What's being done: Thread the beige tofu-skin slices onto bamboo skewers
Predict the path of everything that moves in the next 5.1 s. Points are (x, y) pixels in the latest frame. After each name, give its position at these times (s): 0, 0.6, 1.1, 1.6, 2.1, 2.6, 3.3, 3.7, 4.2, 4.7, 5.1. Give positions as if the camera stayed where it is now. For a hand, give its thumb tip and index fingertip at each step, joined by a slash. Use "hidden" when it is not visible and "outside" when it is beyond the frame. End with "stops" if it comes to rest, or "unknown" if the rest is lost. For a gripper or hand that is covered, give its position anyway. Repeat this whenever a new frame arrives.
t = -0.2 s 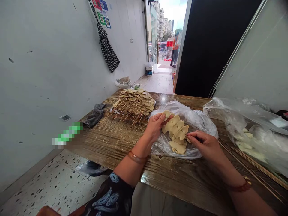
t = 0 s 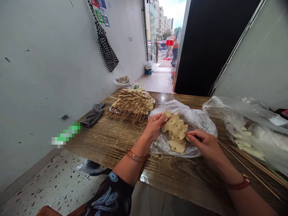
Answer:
bamboo skewer with tofu-skin slices: (176, 125) (177, 125) (177, 125) (176, 124) (176, 124) (178, 125) (191, 114) (197, 111) (187, 115) (181, 122) (187, 118)
left hand: (169, 115)/(170, 117) (171, 119)/(171, 119) (171, 118)/(170, 117) (172, 116)/(172, 117) (174, 117)/(174, 117) (177, 119)/(177, 120) (178, 121)/(177, 121) (189, 130)/(187, 129) (181, 120)/(183, 119) (185, 121)/(181, 117) (194, 118)/(189, 114)
right hand: (188, 136)/(185, 137) (190, 135)/(187, 136) (189, 134)/(186, 135) (189, 134)/(185, 135) (189, 134)/(186, 138) (189, 134)/(188, 141) (202, 124)/(197, 127) (204, 125)/(198, 127) (195, 131)/(190, 131) (187, 138)/(182, 137) (194, 131)/(191, 131)

